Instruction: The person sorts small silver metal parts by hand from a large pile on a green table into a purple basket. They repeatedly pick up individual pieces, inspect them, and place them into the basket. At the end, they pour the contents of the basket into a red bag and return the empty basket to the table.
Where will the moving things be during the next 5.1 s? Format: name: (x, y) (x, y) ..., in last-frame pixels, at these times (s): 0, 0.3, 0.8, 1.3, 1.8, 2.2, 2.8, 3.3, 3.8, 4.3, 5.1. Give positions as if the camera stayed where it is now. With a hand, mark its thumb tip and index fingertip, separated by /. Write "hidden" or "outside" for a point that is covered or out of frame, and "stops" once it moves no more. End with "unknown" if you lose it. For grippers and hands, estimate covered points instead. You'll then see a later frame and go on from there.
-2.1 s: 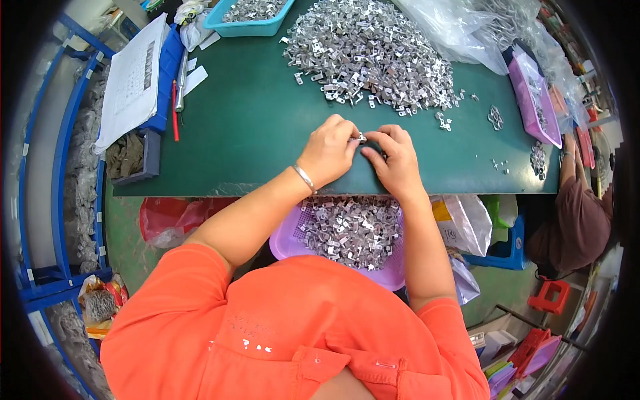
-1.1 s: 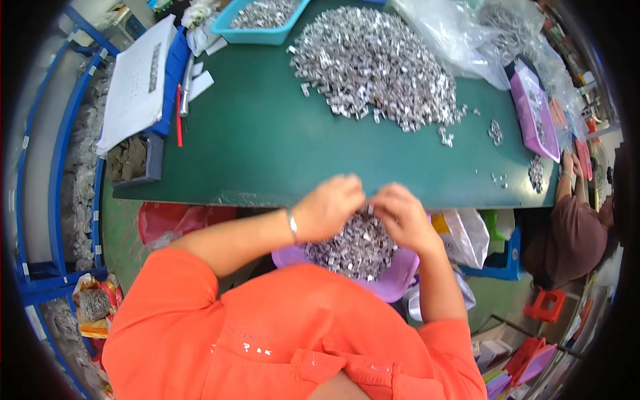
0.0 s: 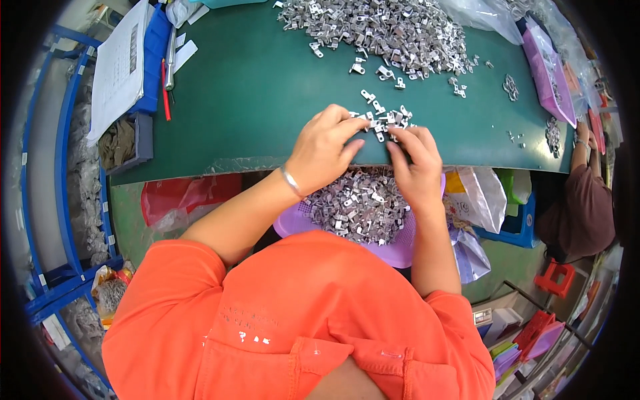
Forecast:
few small silver metal brackets: (380, 73) (380, 73) (380, 73) (380, 73) (380, 73) (380, 73) (380, 73) (380, 73) (370, 124) (374, 135) hidden
left hand: (355, 135)/(360, 121) (345, 147)/(348, 142) (347, 145)/(346, 141) (355, 163)/(361, 160) (374, 142)/(377, 133) (371, 139)/(381, 124) (359, 142)/(363, 135) (366, 169)/(364, 159) (353, 126)/(363, 104) (350, 146)/(358, 142) (337, 148)/(347, 146)
right hand: (394, 144)/(396, 132) (393, 153)/(397, 147) (382, 156)/(383, 151) (375, 167)/(382, 161) (397, 161)/(400, 155) (386, 157)/(393, 151) (384, 141)/(387, 133) (378, 163)/(377, 158) (396, 126)/(387, 112) (389, 141)/(391, 137) (382, 110)/(383, 103)

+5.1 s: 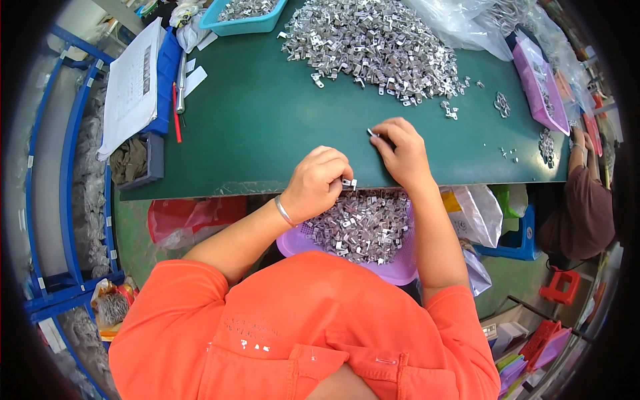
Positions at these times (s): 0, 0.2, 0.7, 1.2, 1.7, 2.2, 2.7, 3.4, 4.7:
bunch of small silver metal brackets: hidden hidden hidden (323, 71) (370, 137) stops
left hand: (336, 173)/(345, 171) (341, 172)/(344, 165) (347, 200)/(346, 197) (321, 58)/(317, 49) (334, 127)/(335, 115) (355, 186)/(354, 176) (344, 184)/(344, 170) (358, 181)/(357, 169) (344, 189)/(344, 186)
right hand: (377, 136)/(378, 129) (402, 136)/(402, 132) (369, 197)/(366, 187) (326, 93)/(328, 64) (435, 167)/(439, 151) (388, 172)/(393, 170) (384, 173)/(391, 166) (389, 169)/(392, 158) (375, 173)/(381, 169)

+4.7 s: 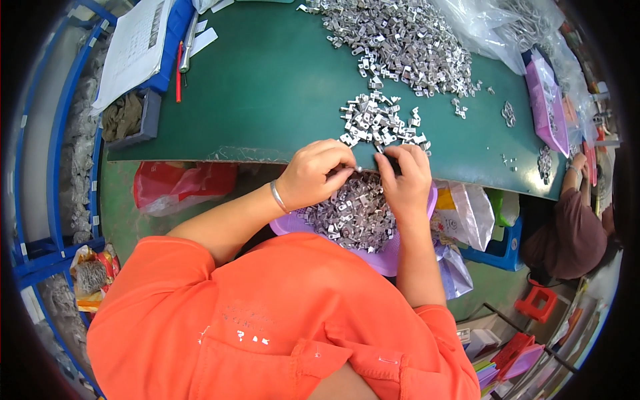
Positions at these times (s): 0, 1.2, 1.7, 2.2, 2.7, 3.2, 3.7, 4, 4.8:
left hand: (347, 169)/(348, 166) (347, 155)/(346, 139) (339, 149)/(347, 146) (340, 183)/(344, 172) (347, 138)/(347, 123) (350, 170)/(356, 164) (399, 140)/(405, 131) (399, 140)/(404, 131) (382, 168)/(390, 158)
right hand: (380, 158)/(387, 155) (392, 145)/(391, 142) (377, 161)/(377, 155) (367, 169)/(374, 169) (386, 152)/(392, 150) (382, 181)/(383, 171) (415, 160)/(424, 153) (411, 180)/(414, 172) (415, 161)/(420, 147)

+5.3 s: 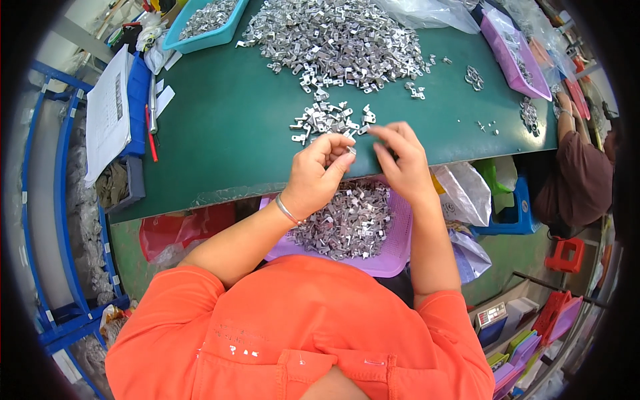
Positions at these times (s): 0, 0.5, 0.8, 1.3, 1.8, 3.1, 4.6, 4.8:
bunch of small silver metal brackets: (330, 120) (324, 117) (324, 121) (323, 117) (314, 117) stops
left hand: (351, 159)/(352, 149) (351, 149)/(351, 135) (340, 168)/(345, 164) (343, 152)/(346, 138) (338, 193)/(337, 183) (327, 178)/(323, 165) (303, 172)/(310, 159) (301, 139)/(300, 124)
right hand: (374, 151)/(373, 139) (369, 130)/(369, 121) (374, 148)/(371, 142) (357, 137)/(359, 128) (355, 167)/(349, 156) (347, 146)/(348, 139) (346, 167)/(339, 155) (324, 148)/(324, 128)

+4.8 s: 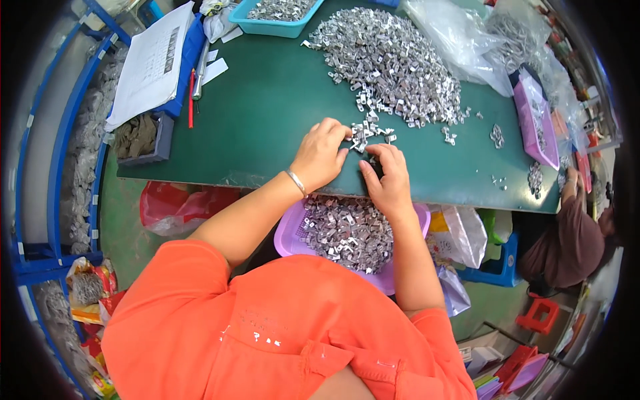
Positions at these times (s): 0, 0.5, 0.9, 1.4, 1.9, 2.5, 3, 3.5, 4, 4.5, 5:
bunch of small silver metal brackets: (367, 133) (367, 133) (367, 133) (367, 133) (367, 133) (356, 139) (368, 158) (364, 158) (362, 148) (363, 147) hidden
left hand: (343, 151)/(348, 138) (338, 173)/(347, 158) (341, 168)/(344, 160) (336, 184)/(342, 177) (362, 181)/(364, 160) (364, 170)/(367, 164) (357, 167)/(360, 154) (353, 178)/(358, 168) (354, 168)/(357, 160) (343, 141)/(348, 140) (344, 201)/(350, 200)
right hand: (362, 165)/(368, 148) (366, 176)/(365, 166) (375, 168)/(375, 160) (372, 168)/(375, 162) (379, 165)/(378, 165) (370, 146)/(364, 134) (389, 169)/(395, 159) (379, 167)/(382, 158) (388, 180)/(385, 169) (379, 147)/(377, 141) (366, 210)/(360, 204)

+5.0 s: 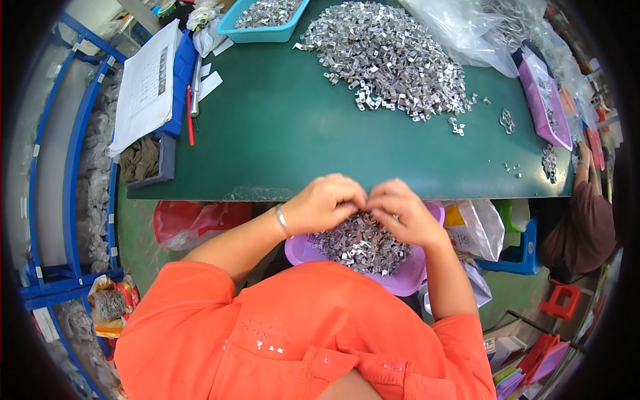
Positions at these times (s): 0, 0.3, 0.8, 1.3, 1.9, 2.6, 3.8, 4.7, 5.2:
bunch of small silver metal brackets: hidden (350, 73) (367, 157) (385, 157) (383, 154) (383, 151) (368, 151) (374, 142) (368, 139)
left hand: (354, 204)/(359, 202) (336, 84)/(343, 58) (342, 165)/(365, 140) (368, 175)/(370, 165) (368, 175)/(369, 170) (375, 172)/(376, 161) (358, 173)/(365, 172) (380, 176)/(382, 159) (369, 166)/(372, 157)
right hand: (377, 212)/(370, 206) (365, 104)/(365, 84) (389, 173)/(383, 153) (402, 173)/(409, 163) (393, 171)/(396, 165) (396, 168)/(402, 165) (420, 178)/(421, 176) (401, 178)/(401, 174) (401, 182)/(402, 171)

